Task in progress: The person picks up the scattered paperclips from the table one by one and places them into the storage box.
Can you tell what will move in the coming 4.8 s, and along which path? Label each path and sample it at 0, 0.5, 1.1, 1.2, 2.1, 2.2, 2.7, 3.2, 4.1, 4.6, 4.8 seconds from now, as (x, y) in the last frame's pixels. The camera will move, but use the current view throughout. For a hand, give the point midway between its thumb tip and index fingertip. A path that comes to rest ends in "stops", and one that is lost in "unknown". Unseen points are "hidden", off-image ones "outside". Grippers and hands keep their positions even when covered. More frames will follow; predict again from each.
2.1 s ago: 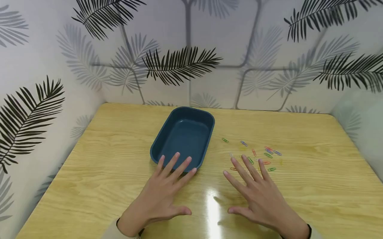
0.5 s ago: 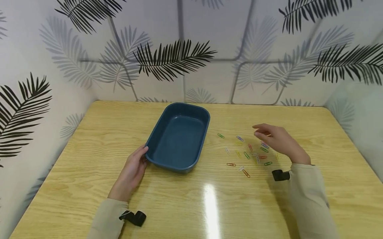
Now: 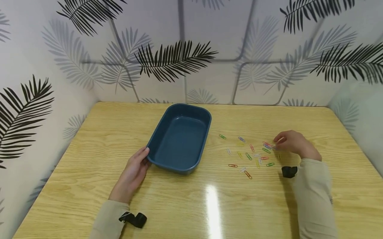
blue paperclip: (275, 148) (274, 147) (259, 143) (250, 143) (197, 125) hidden hidden hidden (181, 142) stops
right hand: (269, 142) (269, 144) (253, 142) (246, 141) (199, 124) (194, 123) (178, 122) (177, 126) (182, 125) (201, 124) (212, 123)

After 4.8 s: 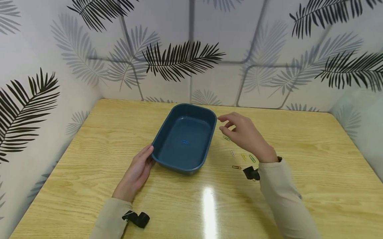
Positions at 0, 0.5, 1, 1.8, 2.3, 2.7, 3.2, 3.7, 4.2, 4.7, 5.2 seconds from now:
yellow paperclip: (283, 159) (283, 159) (283, 159) (283, 159) (283, 158) (283, 156) (282, 154) (268, 147) (257, 141) (234, 134) (207, 138)
right hand: (218, 124) (245, 124) (277, 127) (276, 154) (276, 155) (277, 155) (277, 153) (265, 146) (253, 140) (233, 133) (209, 136)

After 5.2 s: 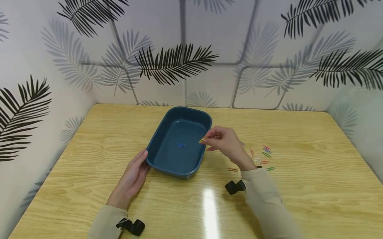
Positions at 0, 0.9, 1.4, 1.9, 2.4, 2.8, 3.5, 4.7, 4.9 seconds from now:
yellow paperclip: (202, 141) (192, 148) (186, 158) stops
right hand: (204, 138) (194, 144) (193, 144) (201, 143) (222, 144) (238, 145) (257, 143) (260, 152) (261, 153)

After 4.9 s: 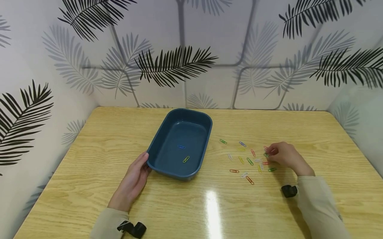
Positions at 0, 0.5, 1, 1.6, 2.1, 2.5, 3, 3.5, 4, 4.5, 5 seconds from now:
green paperclip: (267, 155) (267, 154) (265, 148) (248, 144) (230, 141) (214, 146) (200, 156) (198, 158) (197, 158) (186, 166) (186, 166)
right hand: (262, 154) (263, 152) (259, 145) (244, 141) (228, 138) (214, 143) (200, 151) (199, 153) (198, 153) (197, 154) (215, 146)

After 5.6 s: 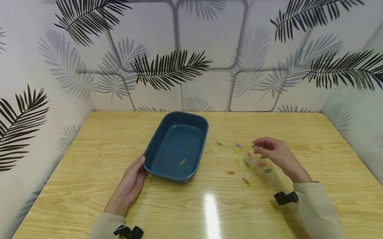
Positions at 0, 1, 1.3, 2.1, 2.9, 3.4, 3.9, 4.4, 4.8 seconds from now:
pink paperclip: (262, 149) (262, 149) (262, 149) (258, 149) (250, 147) (230, 140) (211, 140) (197, 149) (190, 156)
right hand: (249, 143) (257, 141) (256, 146) (253, 144) (245, 144) (227, 137) (210, 138) (198, 145) (192, 150)

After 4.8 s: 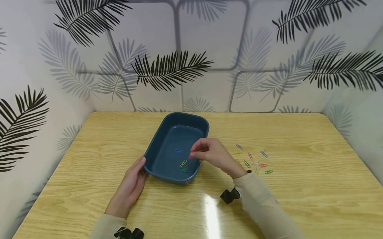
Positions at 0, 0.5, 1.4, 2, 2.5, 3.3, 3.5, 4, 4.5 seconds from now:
pink paperclip: (191, 157) (188, 160) (182, 177) stops
green paperclip: (247, 164) (247, 164) (247, 164) (247, 164) (247, 164) (247, 164) (245, 162) (245, 160) (242, 155)
right hand: (192, 151) (189, 153) (189, 152) (215, 149) (235, 146) (240, 158) (240, 159) (241, 156) (239, 152)

